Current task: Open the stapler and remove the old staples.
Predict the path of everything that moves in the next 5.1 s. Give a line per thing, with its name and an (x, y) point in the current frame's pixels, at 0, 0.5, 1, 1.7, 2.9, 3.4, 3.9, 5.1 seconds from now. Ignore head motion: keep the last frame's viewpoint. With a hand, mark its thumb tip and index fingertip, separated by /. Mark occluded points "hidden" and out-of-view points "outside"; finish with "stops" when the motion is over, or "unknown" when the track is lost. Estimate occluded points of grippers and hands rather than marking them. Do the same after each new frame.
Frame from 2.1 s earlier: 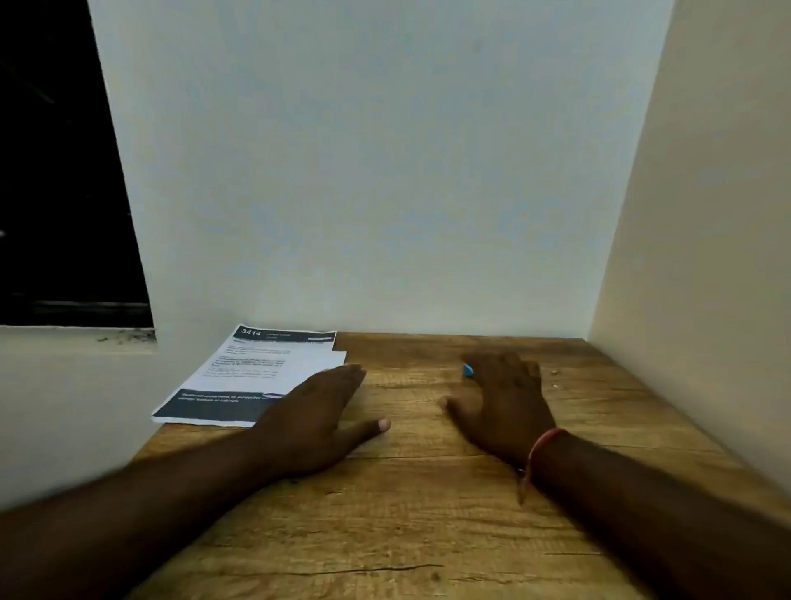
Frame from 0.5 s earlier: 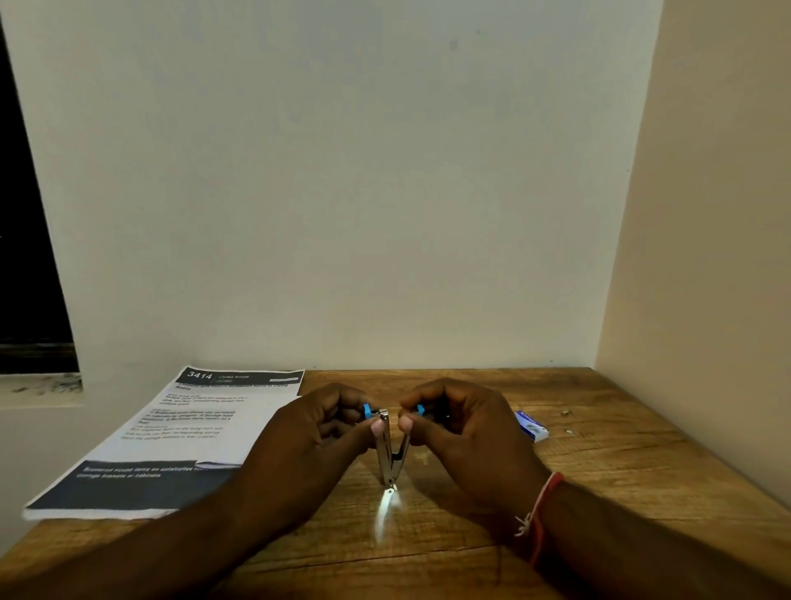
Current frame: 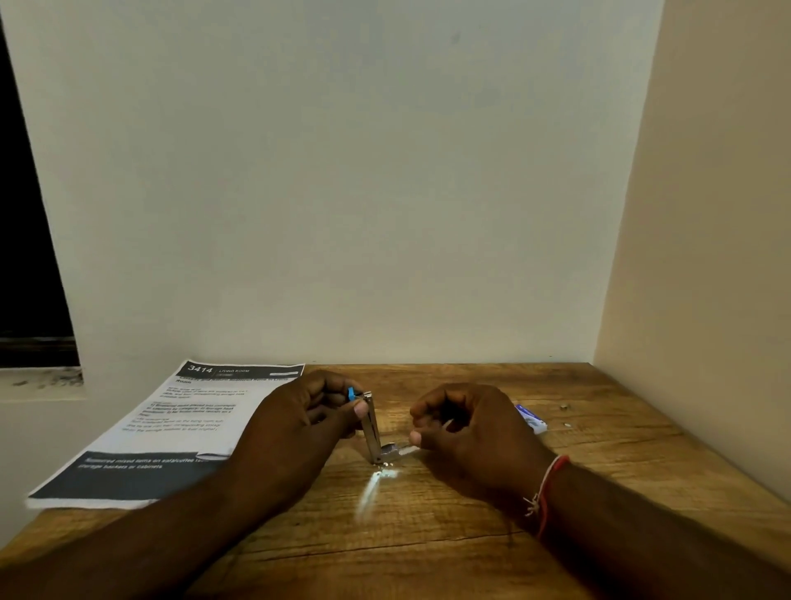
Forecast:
small metal stapler with blue tips: (381, 443) (389, 449) (389, 455) (391, 457) (403, 444) (397, 460) (394, 466) (392, 467)
left hand: (362, 406)/(359, 397) (382, 424)/(378, 396) (395, 423)/(387, 400) (396, 420)/(386, 408) (375, 432)/(361, 413) (391, 473)/(396, 424) (396, 484)/(408, 416) (397, 500)/(385, 458)
right hand: (411, 439)/(415, 418) (396, 421)/(390, 399) (391, 419)/(390, 417) (395, 417)/(395, 421) (420, 403)/(412, 406) (423, 405)/(413, 409) (419, 414)/(407, 418) (416, 414)/(404, 419)

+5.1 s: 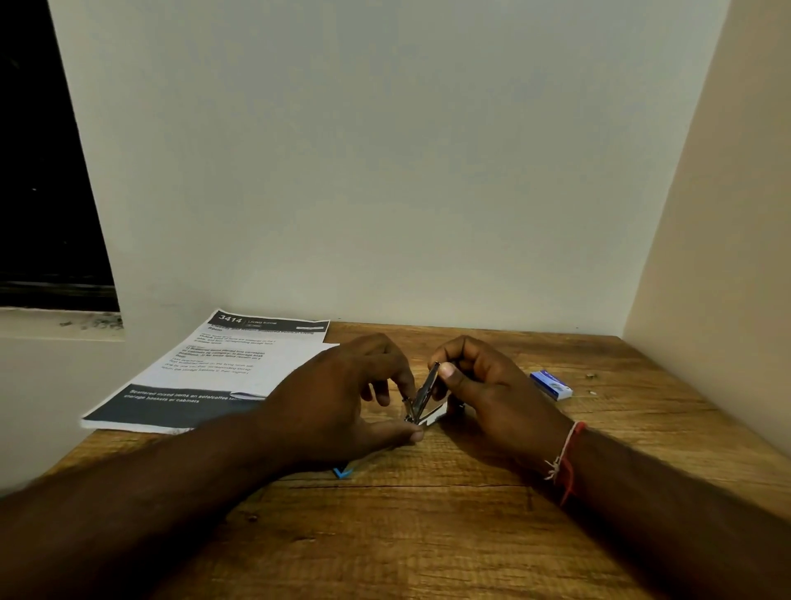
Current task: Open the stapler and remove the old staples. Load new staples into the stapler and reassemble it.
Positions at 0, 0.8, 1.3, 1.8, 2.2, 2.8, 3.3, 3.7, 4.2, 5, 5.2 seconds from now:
small metal stapler with blue tips: (420, 411) (424, 409) (415, 413) (408, 416) (404, 414) (404, 410) (395, 412) (398, 409) (405, 396) stops
small blue staple box: (551, 385) (551, 385) (551, 385) (551, 385) (551, 385) (551, 385) (551, 385) (551, 385) (542, 377) (436, 404) (438, 400)
short strip of staples: hidden hidden hidden hidden hidden (405, 413) (423, 421) (423, 455) stops
left hand: (424, 441)/(414, 402) (416, 434)/(403, 405) (413, 431)/(412, 405) (408, 430)/(402, 411) (402, 424)/(399, 405) (405, 423)/(400, 403) (402, 422)/(402, 384) (394, 415)/(396, 381) (402, 395)/(397, 346) (398, 351)/(404, 381) (398, 352)/(402, 379)
right hand: (444, 365)/(432, 369) (449, 371)/(443, 374) (427, 403)/(425, 399) (416, 408)/(414, 409) (414, 403)/(411, 407) (400, 400)/(400, 402) (429, 407)/(427, 420) (437, 430)/(438, 439) (530, 383)/(553, 387) (430, 422)/(425, 397) (430, 415)/(426, 392)

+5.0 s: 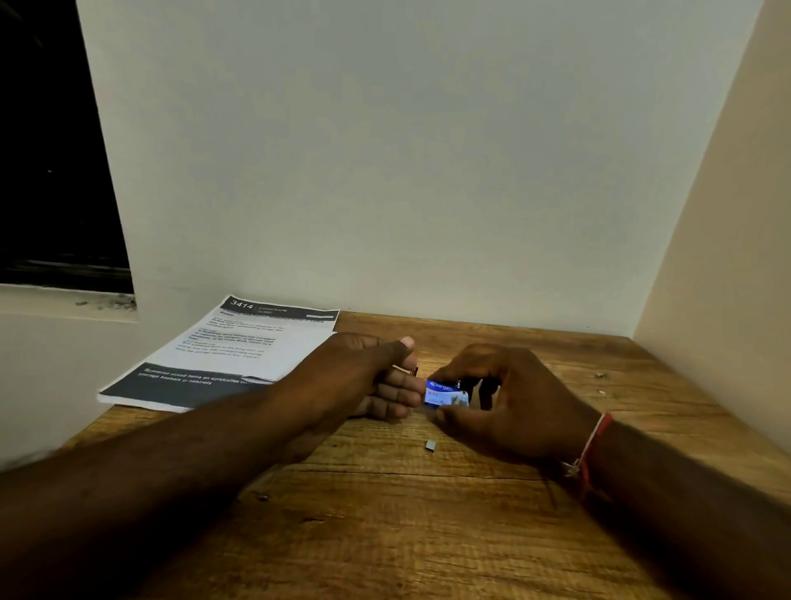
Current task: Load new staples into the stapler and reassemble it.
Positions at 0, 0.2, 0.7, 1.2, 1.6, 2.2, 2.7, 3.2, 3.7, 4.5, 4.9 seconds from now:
small blue staple box: (446, 395) (448, 391) (446, 394) (429, 407) (421, 412) stops
left hand: (409, 342)/(414, 371) (410, 342)/(412, 369) (422, 353)/(421, 375) (419, 419)/(426, 386) (404, 418)/(410, 394) (405, 419)/(410, 395) (406, 420)/(411, 395) (405, 419)/(411, 394) (401, 420)/(407, 396) (406, 419)/(411, 392) (426, 383)/(429, 349)
right hand: (438, 413)/(435, 388) (439, 406)/(435, 383) (436, 414)/(429, 363) (434, 432)/(421, 356) (457, 426)/(446, 392) (446, 419)/(438, 402) (456, 403)/(450, 406) (445, 408)/(441, 404) (441, 408)/(443, 404) (449, 408)/(451, 406) (448, 363)/(438, 381)

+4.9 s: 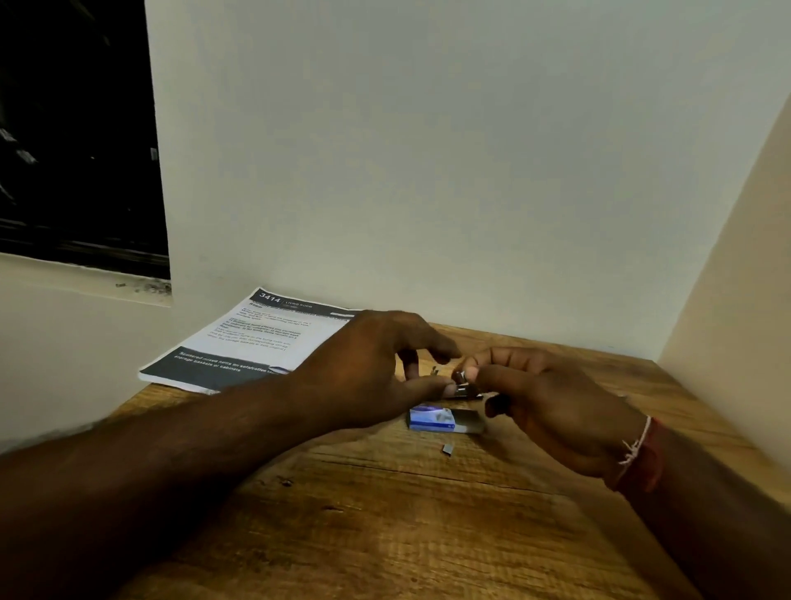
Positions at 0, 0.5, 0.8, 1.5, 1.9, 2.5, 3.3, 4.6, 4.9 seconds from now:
small metal stapler with blue tips: (452, 392) (452, 392) (452, 392) (428, 393) (426, 396) (426, 395) (443, 391) (435, 394) (433, 392)
strip of silver staples: (461, 376) (452, 363) (454, 353) (440, 386) (435, 388) (437, 387) hidden hidden hidden
left hand: (449, 388)/(454, 356) (445, 357)/(438, 362) (439, 343)/(439, 356) (422, 375)/(439, 348) (423, 381)/(441, 358) (424, 381)/(444, 361) (430, 379)/(444, 356) (438, 396)/(450, 365) (432, 413)/(432, 385)
right hand: (472, 371)/(461, 388) (472, 363)/(459, 359) (461, 367)/(461, 344) (447, 385)/(441, 386) (444, 386)/(441, 388) (444, 385)/(437, 382) (482, 385)/(458, 385) (463, 390)/(456, 390) (464, 442)/(460, 426)

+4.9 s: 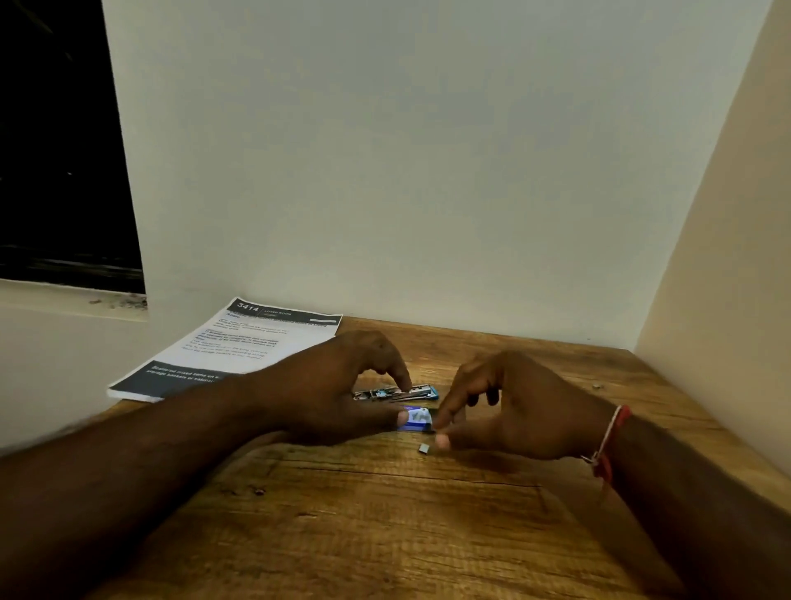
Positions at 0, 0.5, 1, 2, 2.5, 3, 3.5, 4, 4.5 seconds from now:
small metal stapler with blue tips: (393, 395) (393, 395) (393, 395) (393, 395) (393, 395) (393, 395) (393, 395) (392, 398) (416, 385)
small blue staple box: (418, 419) (409, 416) (419, 418) (420, 418) (417, 418) (482, 390) (542, 383) (551, 387) (551, 387)
short strip of staples: (424, 448) (420, 447) (441, 410) hidden hidden hidden hidden hidden hidden
left hand: (407, 414)/(408, 386) (404, 429)/(401, 401) (400, 427)/(395, 400) (403, 425)/(405, 398) (413, 427)/(413, 402) (415, 422)/(406, 387) (385, 407)/(365, 377) (366, 401)/(356, 394) (379, 410)/(375, 378)
right hand: (439, 440)/(436, 425) (421, 451)/(425, 442) (445, 413)/(443, 402) (452, 417)/(452, 411) (446, 408)/(438, 402) (491, 399)/(496, 387) (539, 399)/(562, 389) (420, 405)/(423, 386) (459, 392)/(457, 383)

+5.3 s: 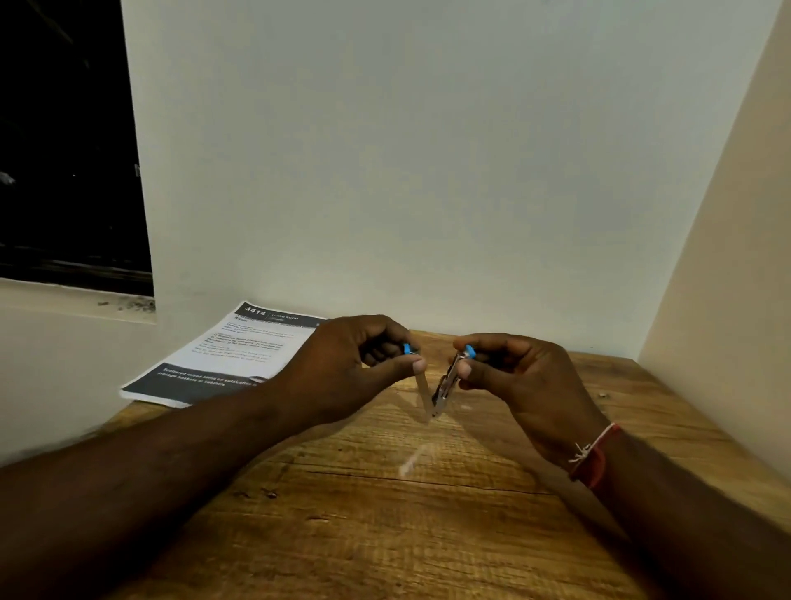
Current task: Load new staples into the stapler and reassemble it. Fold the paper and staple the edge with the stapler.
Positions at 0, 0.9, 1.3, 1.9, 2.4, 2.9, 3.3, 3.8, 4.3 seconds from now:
small metal stapler with blue tips: (438, 387) (430, 404) (442, 381) (480, 389) (468, 389) hidden hidden hidden hidden
small white paper sheet: (298, 359) (298, 359) (305, 362) (313, 365) (409, 329) (436, 328) (447, 308) (444, 317) (444, 354)
left hand: (418, 363)/(413, 352) (438, 397)/(431, 376) (411, 344)/(409, 333) (308, 371)/(250, 372) (366, 308)/(372, 312) (388, 329)/(388, 330) (398, 321)/(401, 334) (400, 317)/(403, 331) (420, 352)/(421, 346)
right hand: (462, 374)/(462, 347) (440, 396)/(436, 369) (446, 392)/(443, 363) (492, 395)/(482, 374) (465, 354)/(460, 349) (472, 345)/(462, 351) (478, 339)/(465, 347) (465, 350)/(463, 358) (456, 349)/(449, 319)

